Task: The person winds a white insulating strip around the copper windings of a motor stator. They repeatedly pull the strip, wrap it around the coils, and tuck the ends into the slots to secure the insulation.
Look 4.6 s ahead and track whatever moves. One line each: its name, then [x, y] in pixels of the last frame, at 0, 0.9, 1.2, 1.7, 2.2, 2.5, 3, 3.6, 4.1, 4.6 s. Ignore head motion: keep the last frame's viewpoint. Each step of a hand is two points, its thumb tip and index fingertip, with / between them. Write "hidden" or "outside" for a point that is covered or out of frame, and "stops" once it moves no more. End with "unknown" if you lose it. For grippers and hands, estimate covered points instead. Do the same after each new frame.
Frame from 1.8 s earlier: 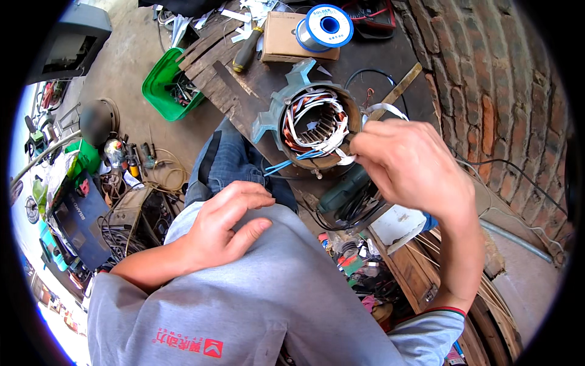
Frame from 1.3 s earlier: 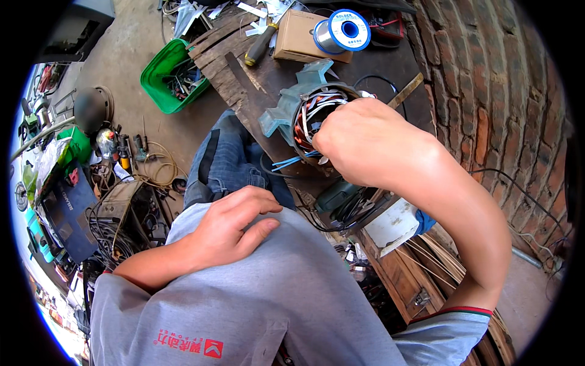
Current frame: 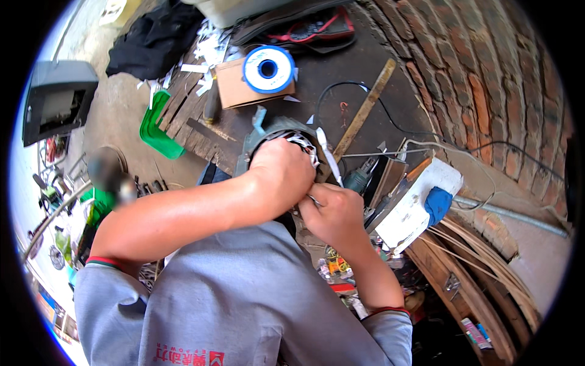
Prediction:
white insulating strip: [328, 156] [389, 161] [350, 213] [365, 216] [360, 247] [356, 281] [353, 281] [363, 264] [372, 247] [377, 227]
left hand: [284, 181]/[281, 180] [283, 143]/[275, 138] [273, 99]/[259, 93] [487, 152]/[496, 144] [281, 165]/[283, 160] [278, 163]/[278, 158] [281, 166]/[279, 162] [276, 186]/[281, 178] [278, 157]/[277, 148] [277, 155]/[271, 148]
right hand: [305, 195]/[310, 199] [366, 259]/[393, 257] [381, 213]/[397, 224] [360, 209]/[348, 175] [397, 287]/[395, 276] [397, 363]/[399, 348] outside [402, 340]/[399, 327] [401, 318]/[396, 306] [399, 291]/[392, 282]

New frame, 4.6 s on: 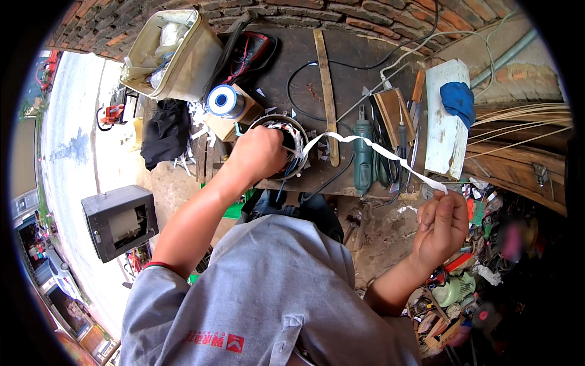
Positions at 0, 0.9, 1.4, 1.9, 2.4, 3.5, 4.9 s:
white insulating strip: [375, 146] [306, 147] [300, 150] [302, 147] [302, 139] [303, 141] [311, 159]
left hand: [277, 151]/[272, 149] [274, 156]/[284, 145] [282, 156]/[282, 152] [287, 155]/[286, 150] [292, 153]/[289, 151] [292, 154]/[288, 153] [294, 171]/[293, 162]
right hand: [451, 199]/[437, 194] [321, 153]/[315, 128] [300, 157]/[300, 141] [307, 152]/[307, 145] [311, 157]/[313, 150] [310, 147]/[314, 142] [316, 164]/[317, 141]

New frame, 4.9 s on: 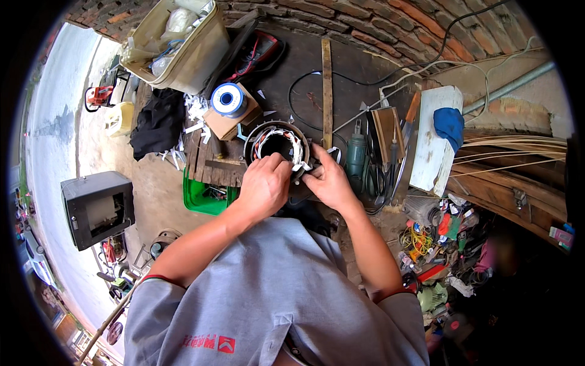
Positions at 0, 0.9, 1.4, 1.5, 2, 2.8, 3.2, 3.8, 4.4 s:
white insulating strip: [303, 166] [308, 165] [313, 163] [314, 169] [312, 223] [294, 184] [290, 173] [287, 200] [335, 176]
left hand: [288, 177]/[288, 168] [287, 186]/[292, 165] [290, 184]/[294, 167] [290, 184]/[294, 167] [291, 183]/[293, 166] [283, 178]/[296, 160] [281, 179]/[294, 161] [286, 208]/[299, 208] [285, 274]/[280, 270]
right hand: [309, 171]/[311, 149] [314, 176]/[315, 175] [317, 170]/[321, 164] [317, 175]/[320, 173] [256, 225]/[258, 221] [292, 190]/[296, 190] [281, 195]/[282, 199] [282, 250]/[283, 245] [378, 198]/[357, 195]

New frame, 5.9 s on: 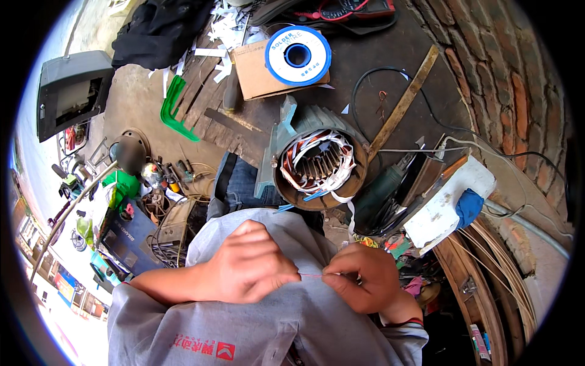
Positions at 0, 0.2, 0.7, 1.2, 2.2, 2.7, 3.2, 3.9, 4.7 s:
white insulating strip: [350, 210] [349, 216] [376, 161] [373, 159] [369, 158] [356, 213] [418, 180] [402, 201] [360, 240]
thin copper wire needle: [311, 274] [308, 277] [383, 181] [362, 190] hidden hidden hidden hidden hidden
left hand: [295, 284]/[293, 275] [290, 281]/[290, 266] [271, 258]/[269, 240] [270, 253]/[271, 239] [303, 172]/[305, 163] [302, 121]/[310, 108] [526, 81]/[532, 63] [527, 186]/[537, 170] [485, 298]/[493, 288]
right hand: [324, 279]/[328, 269] [324, 278]/[328, 272] [380, 188]/[380, 193] [355, 192]/[354, 189] [319, 195]/[320, 190] [365, 234]/[374, 217] [347, 228]/[362, 214] [332, 205]/[339, 203] [368, 230]/[372, 225]

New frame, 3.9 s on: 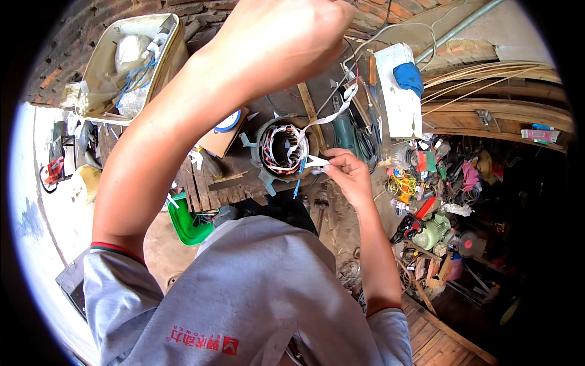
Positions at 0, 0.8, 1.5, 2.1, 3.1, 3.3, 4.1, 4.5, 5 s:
white insulating strip: [331, 115] [336, 154] [327, 150] [320, 142] [322, 148] [339, 171] [367, 227] [327, 210] [309, 218]
left hand: [324, 37]/[316, 29] [432, 88]/[427, 78] [296, 141]/[297, 129] [309, 151]/[313, 143] [300, 142]/[306, 138] [291, 150]/[298, 146] [280, 162]/[279, 161] [282, 162]/[281, 158] [279, 159]/[277, 154]
right hand: [324, 168]/[326, 163] [346, 152]/[348, 148] [328, 146]/[331, 157] [321, 129]/[320, 131] [331, 158]/[330, 152] [362, 185]/[360, 178] [430, 280]/[423, 286] [363, 250]/[363, 248] [340, 257]/[343, 253]

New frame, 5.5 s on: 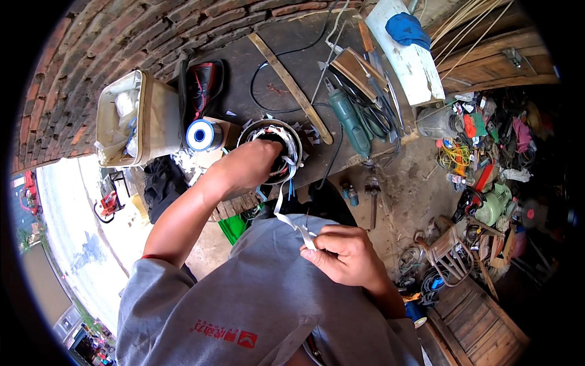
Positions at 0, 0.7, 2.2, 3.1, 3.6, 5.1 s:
white insulating strip: [284, 218] [286, 216] [275, 204] [270, 199] [271, 202] [324, 114]
left hand: [272, 165]/[275, 158] [274, 168]/[269, 168] [277, 182]/[285, 159] [272, 179]/[284, 161] [269, 183]/[283, 163] [301, 272]/[306, 264]
right hand: [306, 253]/[309, 248] [304, 250]/[312, 246] [265, 229]/[275, 232] [264, 214]/[263, 233] [266, 228]/[265, 246] [380, 84]/[361, 94]

